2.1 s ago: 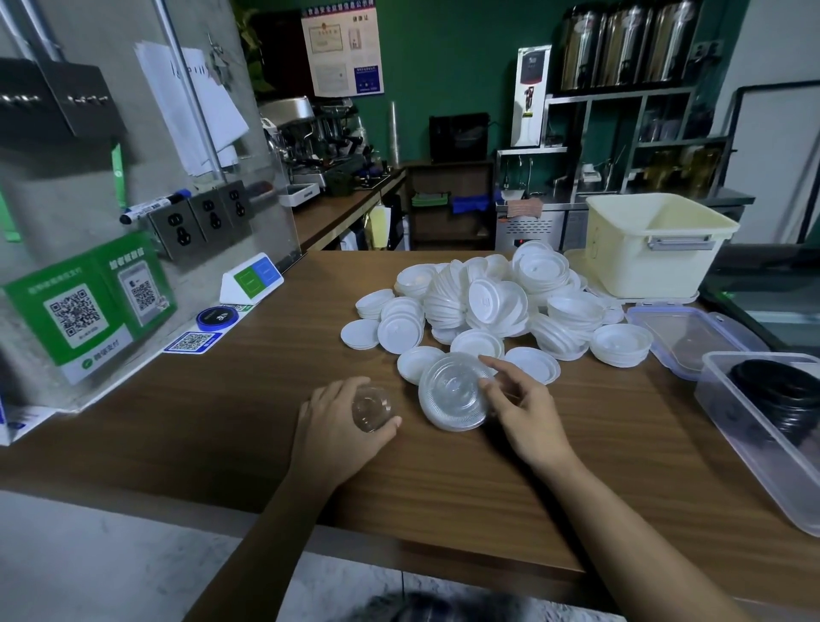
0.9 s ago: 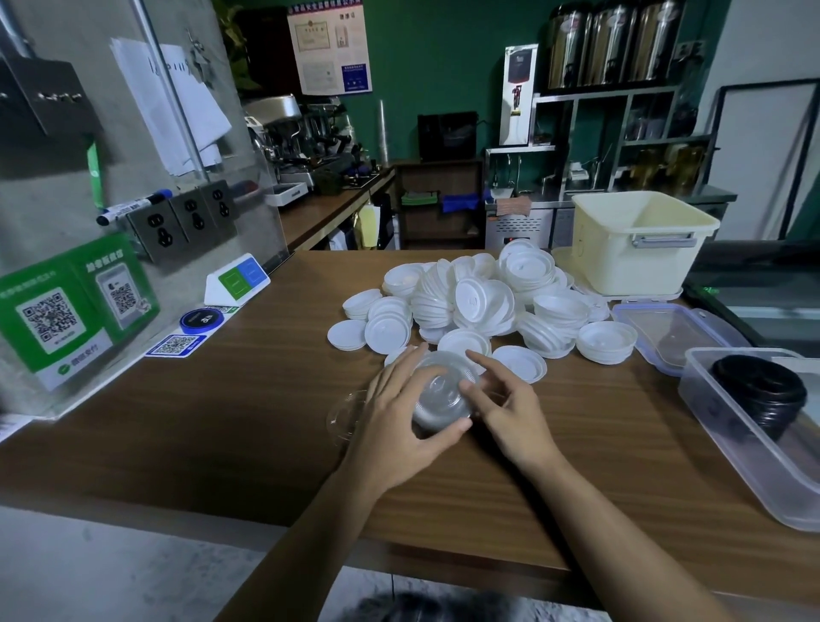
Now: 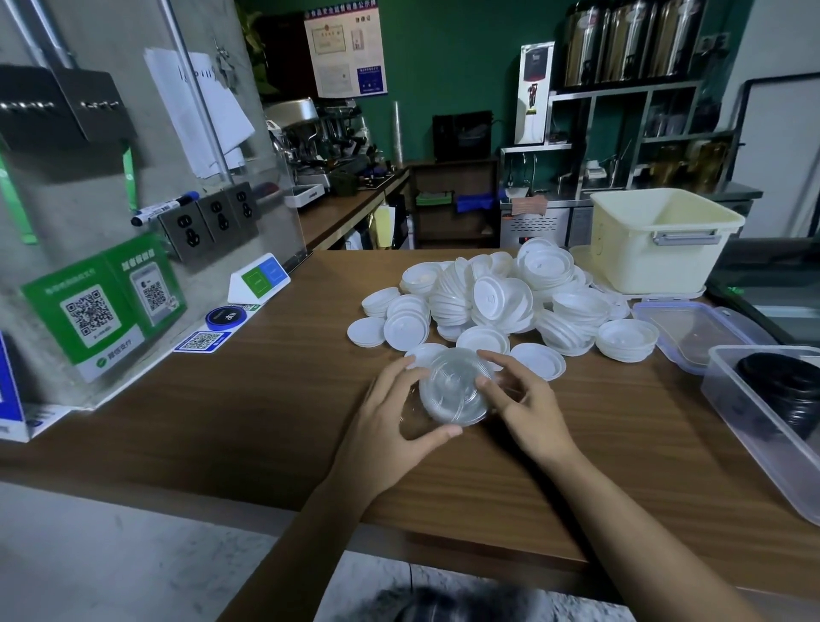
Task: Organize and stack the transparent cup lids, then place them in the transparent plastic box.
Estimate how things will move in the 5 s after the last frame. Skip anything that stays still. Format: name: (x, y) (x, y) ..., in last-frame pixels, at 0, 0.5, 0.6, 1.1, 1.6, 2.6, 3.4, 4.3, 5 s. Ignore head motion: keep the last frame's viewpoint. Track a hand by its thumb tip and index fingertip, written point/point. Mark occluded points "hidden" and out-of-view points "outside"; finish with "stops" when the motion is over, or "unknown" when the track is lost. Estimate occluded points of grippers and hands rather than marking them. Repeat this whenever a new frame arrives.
stack of transparent cup lids: (455, 386) (453, 387) (454, 388) (458, 399) (569, 405) outside outside outside (586, 443)
transparent plastic box: (773, 423) (773, 423) (773, 423) (773, 423) (773, 423) (773, 423) (773, 423) (811, 456) (555, 444)
left hand: (459, 429)/(433, 374) (446, 387)/(435, 349) (444, 385)/(432, 351) (450, 400)/(435, 353) (550, 398)/(534, 347) outside outside/(788, 443) (721, 394)/(756, 398) (512, 460)/(521, 454)
right hand: (476, 378)/(475, 353) (470, 385)/(472, 359) (468, 386)/(473, 356) (473, 399)/(477, 359) (574, 395)/(577, 359) outside outside outside (604, 470)/(599, 471)

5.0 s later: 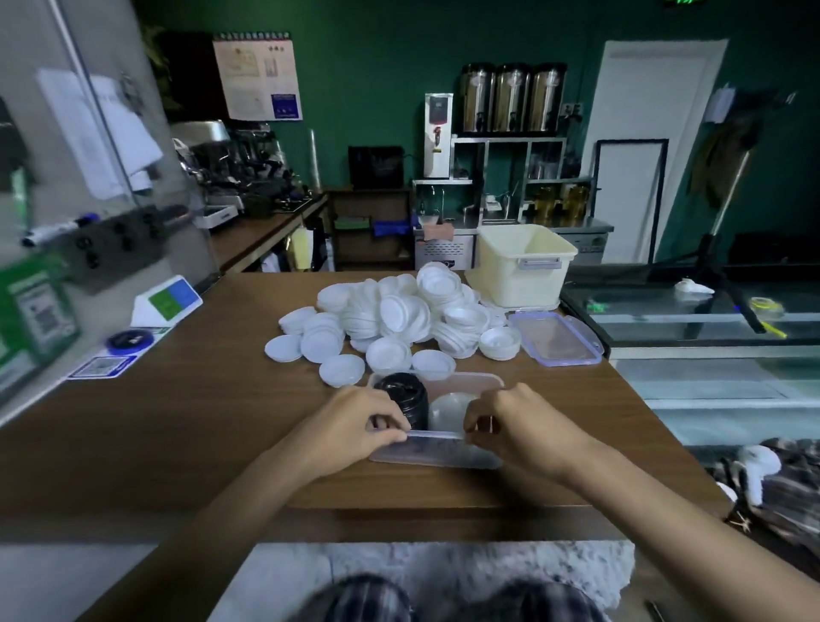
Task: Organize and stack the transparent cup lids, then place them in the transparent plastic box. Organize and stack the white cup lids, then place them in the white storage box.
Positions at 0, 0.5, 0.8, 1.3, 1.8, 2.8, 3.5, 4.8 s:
stack of transparent cup lids: (451, 413) (256, 396) (182, 381) (146, 363) (151, 371) stops
transparent plastic box: (436, 421) (224, 412) (150, 398) (114, 380) (156, 379) stops
white storage box: (524, 265) (524, 265) (524, 265) (524, 265) (524, 265) (533, 244) (585, 310) (620, 382)
left hand: (404, 437)/(411, 431) (206, 438)/(210, 434) (147, 416)/(148, 417) (148, 378)/(140, 380) (417, 278)/(413, 255) (497, 243)/(512, 237) (571, 326)/(583, 315) (602, 414)/(614, 373)
right hand: (471, 436)/(467, 437) (279, 406)/(275, 406) (223, 380)/(212, 380) (219, 363)/(201, 331) (457, 272)/(454, 252) (553, 258)/(560, 237) (658, 354)/(659, 311) (635, 432)/(645, 373)

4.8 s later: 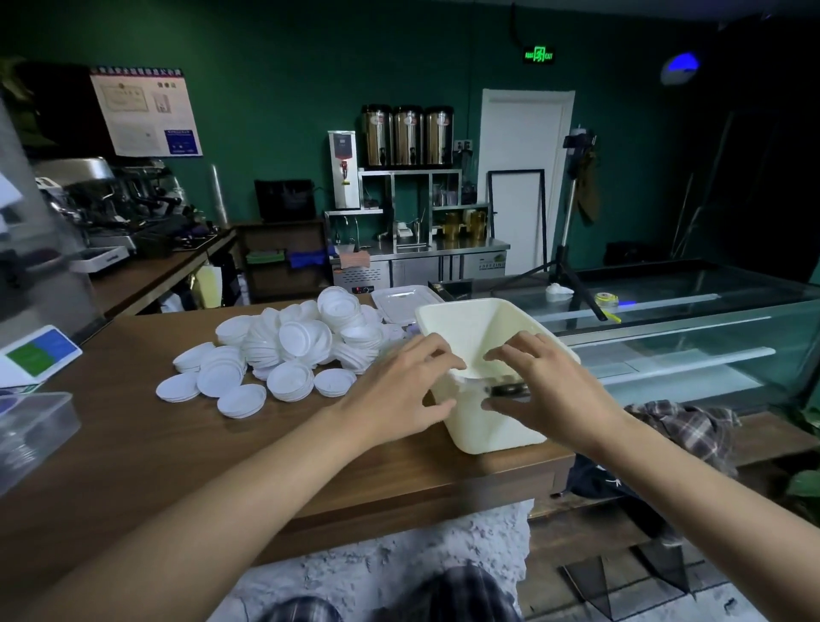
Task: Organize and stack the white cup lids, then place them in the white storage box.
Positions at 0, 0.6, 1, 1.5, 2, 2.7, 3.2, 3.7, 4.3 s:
stack of white cup lids: (334, 382) (334, 382) (334, 382) (333, 378) (333, 377) (345, 380) (327, 381) (323, 386) (319, 389)
left hand: (455, 395)/(463, 360) (289, 399)/(293, 381) (292, 393)/(298, 391) (295, 385)/(297, 373) (290, 401)/(299, 388) (289, 374)/(288, 359) (313, 386)/(300, 384) (306, 379)/(304, 365) (303, 375)/(300, 376)
right hand: (483, 405)/(488, 357) (327, 406)/(331, 383) (329, 394)/(327, 380) (324, 380)/(325, 351) (330, 370)/(337, 356) (344, 374)/(344, 362) (331, 371)/(334, 358) (325, 371)/(324, 354) (323, 377)/(322, 366)

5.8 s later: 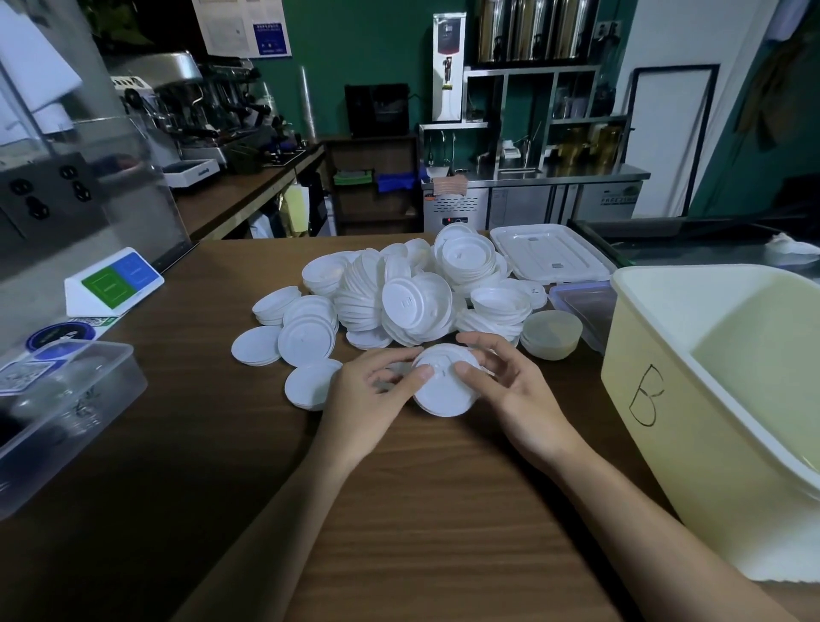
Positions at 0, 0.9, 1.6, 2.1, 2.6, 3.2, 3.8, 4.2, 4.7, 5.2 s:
stack of white cup lids: (446, 380) (472, 368) (452, 367) (456, 370) (468, 366) (482, 362) (467, 374) (458, 368) (475, 360) (483, 361)
white cup lid: (402, 303) (402, 303) (402, 303) (402, 303) (413, 306) (409, 353) (457, 356) hidden hidden hidden
white cup lid: hidden hidden hidden hidden hidden (425, 378) (425, 378) (422, 374) (419, 369) (417, 355)
left hand: (429, 372)/(424, 345) (395, 381)/(396, 369) (431, 376)/(425, 351) (421, 353)/(418, 337) (385, 336)/(394, 329) (423, 362)/(402, 365) (430, 348)/(429, 348) (436, 355)/(432, 339) (426, 392)/(420, 379) (404, 364)/(404, 350)
right hand: (458, 365)/(455, 338) (476, 368)/(480, 343) (461, 359)/(467, 340) (457, 371)/(466, 336) (469, 362)/(479, 340) (485, 360)/(492, 340) (486, 352)/(476, 340) (471, 357)/(471, 333) (473, 361)/(485, 331) (486, 358)/(490, 333)

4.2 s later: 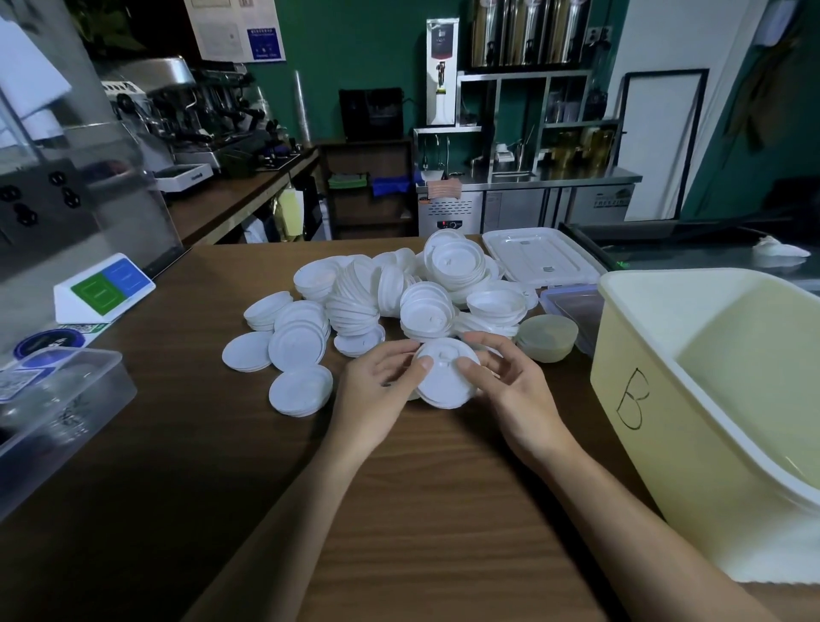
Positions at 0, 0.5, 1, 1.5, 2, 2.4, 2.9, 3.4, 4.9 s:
stack of white cup lids: (447, 373) (464, 364) (473, 366) (456, 372) (464, 372) (512, 385) (516, 384) (502, 376) (472, 394)
white cup lid: (411, 379) (409, 375) (405, 360) (446, 370) hidden hidden hidden hidden hidden
white cup lid: hidden hidden hidden hidden hidden (466, 376) (448, 380) (450, 375) hidden
left hand: (426, 360)/(421, 344) (416, 397)/(411, 384) (394, 369)/(394, 356) (416, 363)/(424, 346) (441, 368)/(433, 348) (480, 388)/(476, 362) (432, 399)/(447, 393) (426, 384)/(438, 333) (454, 382)/(460, 358)
right hand: (460, 362)/(460, 338) (463, 366)/(474, 336) (476, 362)/(479, 338) (470, 351)/(464, 340) (473, 365)/(475, 335) (519, 375)/(516, 355) (522, 382)/(520, 355) (498, 379)/(497, 348) (484, 380)/(480, 359)

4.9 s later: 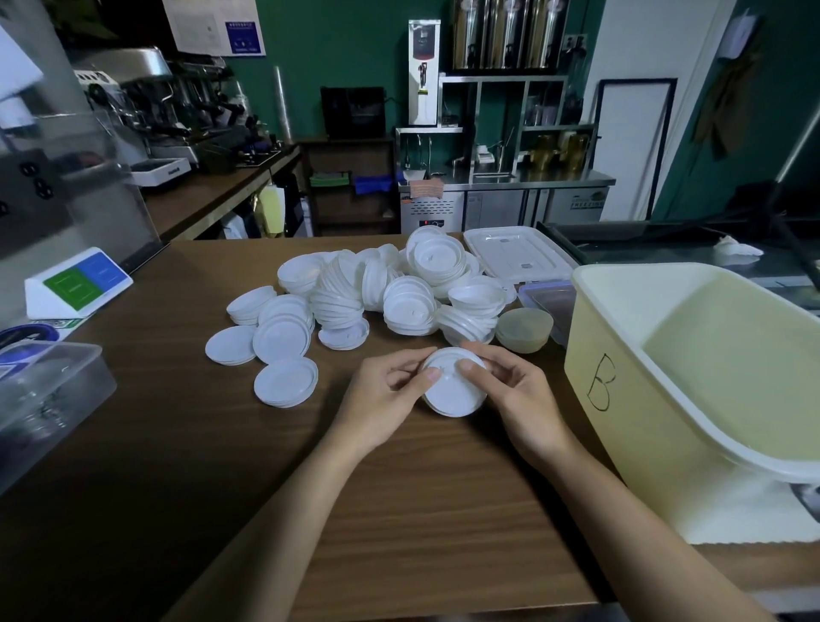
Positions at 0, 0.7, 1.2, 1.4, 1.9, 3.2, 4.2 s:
stack of white cup lids: (454, 382) (465, 369) (466, 369) (465, 370) (470, 366) (450, 374) (471, 364)
white cup lid: (409, 308) (409, 308) (404, 326) (390, 333) (402, 339) hidden hidden
left hand: (437, 370)/(442, 347) (404, 342)/(407, 322) (395, 356)/(412, 342) (405, 379)/(393, 369) (402, 361)/(398, 350) (429, 367)/(423, 345) (393, 346)/(401, 324)
right hand: (465, 368)/(461, 349) (467, 371)/(474, 342) (467, 368)/(475, 341) (467, 372)/(475, 342) (471, 368)/(479, 337) (458, 376)/(460, 344) (469, 365)/(478, 335)

